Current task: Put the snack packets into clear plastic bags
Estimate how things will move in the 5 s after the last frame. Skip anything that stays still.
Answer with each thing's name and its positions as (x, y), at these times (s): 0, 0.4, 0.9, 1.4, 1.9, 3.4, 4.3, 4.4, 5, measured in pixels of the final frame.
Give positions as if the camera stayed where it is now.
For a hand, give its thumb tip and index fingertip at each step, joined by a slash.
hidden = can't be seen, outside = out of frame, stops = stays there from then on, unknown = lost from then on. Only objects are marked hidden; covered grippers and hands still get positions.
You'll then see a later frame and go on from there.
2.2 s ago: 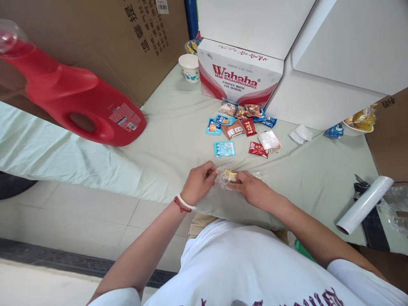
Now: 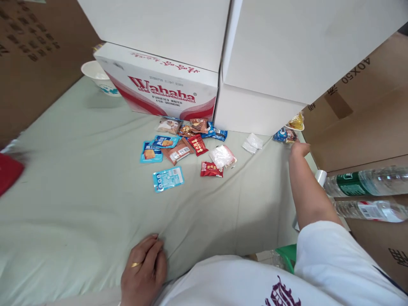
plastic-wrapped brown and yellow snack packet: (291, 136) (291, 136) (291, 136) (291, 136) (291, 136) (291, 136) (284, 147) (279, 143) (264, 147)
plastic-wrapped blue snack packet: (280, 135) (280, 135) (280, 135) (280, 135) (280, 135) (280, 135) (274, 146) (270, 143) (252, 144)
clear plastic bag: (255, 141) (254, 140) (255, 147) (185, 244) (156, 237) (195, 218) (200, 216) (200, 216) (194, 224)
left hand: (160, 248)/(167, 242) (158, 253)/(166, 247) (145, 263)/(150, 257) (186, 238)/(187, 236) (143, 241)/(152, 234) (156, 245)/(158, 244) (166, 245)/(171, 242) (166, 245)/(171, 242) (156, 251)/(161, 248)
right hand: (298, 134)/(290, 139) (260, 147)/(260, 143) (251, 151)/(252, 156) (189, 231)/(198, 229) (203, 218)/(207, 217) (279, 148)/(280, 144) (274, 151)/(278, 142) (267, 148)/(274, 140) (242, 166)/(243, 159)

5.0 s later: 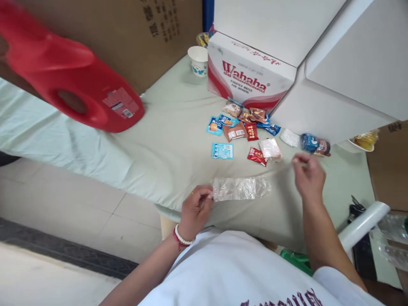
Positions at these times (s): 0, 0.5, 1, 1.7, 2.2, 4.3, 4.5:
clear plastic bag: (241, 189) (234, 184) (229, 184) (234, 191) (236, 190) (219, 198) (223, 196)
left hand: (209, 195)/(212, 196) (219, 199)/(223, 200) (203, 186)/(205, 190) (203, 203)/(206, 205) (217, 181)/(218, 186) (202, 190)/(201, 191) (203, 184)/(204, 190)
right hand: (293, 159)/(294, 155) (231, 190)/(229, 190) (247, 198)/(245, 197) (245, 180)/(240, 187) (249, 185)/(247, 192) unknown

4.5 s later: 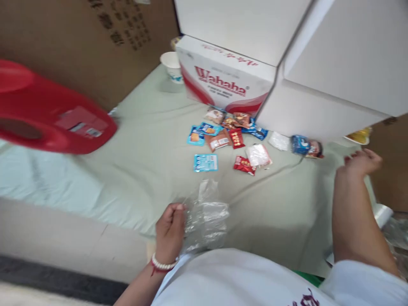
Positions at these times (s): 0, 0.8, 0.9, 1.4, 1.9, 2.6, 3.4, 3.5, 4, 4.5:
clear plastic bag: (206, 217) (208, 213) (210, 214) (212, 224) (224, 210) (218, 211) (227, 205) (225, 207) (209, 209) (217, 203)
brown snack packet with barcode: (218, 141) (218, 141) (218, 141) (218, 141) (218, 141) (218, 141) (227, 142) (245, 140) (219, 192) (220, 196)
left hand: (181, 207)/(185, 211) (170, 204)/(179, 207) (174, 205)/(183, 208) (173, 203)/(181, 206) (197, 214)/(204, 215) (199, 217)/(204, 218) (213, 209)/(214, 187) (213, 211)/(214, 187) (189, 197)/(190, 179) (179, 209)/(183, 213)
right hand: (359, 148)/(355, 143) (243, 199)/(246, 199) (247, 200)/(243, 200) (250, 193)/(254, 184) (245, 186)/(253, 178) (236, 200)/(234, 195) (235, 144)/(230, 138) (249, 144)/(244, 134) (228, 209)/(222, 189) (252, 217)/(248, 218)

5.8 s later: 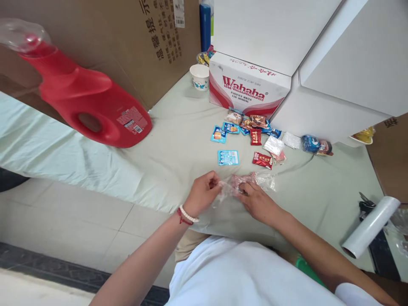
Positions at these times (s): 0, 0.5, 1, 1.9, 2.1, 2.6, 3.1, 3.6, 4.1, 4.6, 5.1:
clear plastic bag: (242, 184) (256, 179) (237, 175) (318, 156) (320, 159) stops
brown snack packet with barcode: (243, 184) (254, 180) (237, 175) (318, 156) (320, 159) stops
clear plastic bag: (273, 145) (273, 145) (273, 145) (273, 145) (273, 145) (274, 144) (281, 156) (270, 179) (263, 196) (268, 199) (268, 198)
left hand: (222, 183)/(220, 186) (244, 181)/(246, 173) (239, 179)/(237, 170) (209, 198)/(210, 194) (208, 201)/(211, 200) (207, 203)/(212, 203) (243, 184)/(246, 181) (249, 183)/(248, 182) (248, 191)/(256, 190) (248, 194)/(252, 191) (260, 202)/(258, 195)
right hand: (244, 199)/(231, 194) (266, 179)/(269, 173) (240, 194)/(238, 176) (323, 155)/(324, 156) (333, 149)/(332, 145) (279, 149)/(277, 148) (277, 163)/(276, 163) (278, 182)/(275, 181) (269, 197)/(263, 192) (280, 184)/(274, 183) (275, 184)/(272, 184)

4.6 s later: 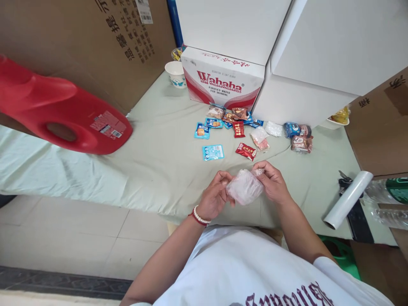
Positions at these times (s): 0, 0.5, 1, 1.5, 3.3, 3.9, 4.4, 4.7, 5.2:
clear plastic bag: (244, 186) (245, 184) (253, 200) (245, 184) (242, 178) (237, 171) (241, 178) (240, 176) (245, 176)
left hand: (227, 184)/(232, 181) (239, 189)/(238, 183) (246, 200)/(244, 186) (225, 191)/(225, 189) (217, 165)/(218, 175) (225, 171)/(220, 173) (224, 179)/(222, 191) (241, 183)/(237, 192) (246, 182)/(243, 193)
right hand: (256, 171)/(253, 171) (251, 171)/(251, 172) (248, 180)/(249, 181) (270, 181)/(267, 180) (271, 165)/(265, 170) (259, 178)/(247, 169) (257, 168)/(257, 171) stops

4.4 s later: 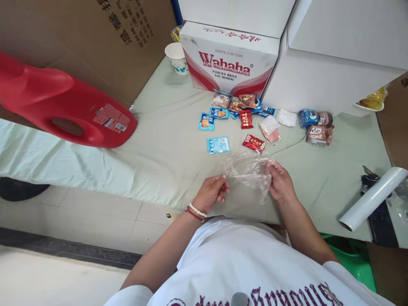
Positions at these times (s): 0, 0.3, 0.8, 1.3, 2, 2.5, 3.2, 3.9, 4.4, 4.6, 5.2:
clear plastic bag: (247, 173) (247, 171) (252, 171) (247, 175) (228, 179) (236, 180) (239, 180) (231, 187) (232, 184) (232, 183) (233, 168)
brown snack packet with barcode: (247, 100) (247, 100) (247, 100) (247, 100) (247, 100) (247, 100) (264, 104) (230, 173) (234, 174) stops
left hand: (229, 175)/(227, 187) (248, 180)/(243, 188) (253, 179)/(249, 189) (215, 175)/(211, 182) (190, 173)/(187, 171) (213, 178)/(215, 163) (218, 185)/(215, 167) (209, 183)/(207, 167) (204, 198)/(209, 183) (202, 216)/(207, 208) (204, 162)/(202, 167)
right hand: (266, 163)/(265, 165) (265, 165)/(265, 168) (267, 165)/(267, 167) (273, 164)/(271, 169) (263, 169)/(263, 173) (274, 167)/(274, 169) (269, 100)/(269, 113) (236, 180)/(228, 168) (255, 197)/(250, 189) (264, 212)/(258, 207) (267, 156)/(265, 158)

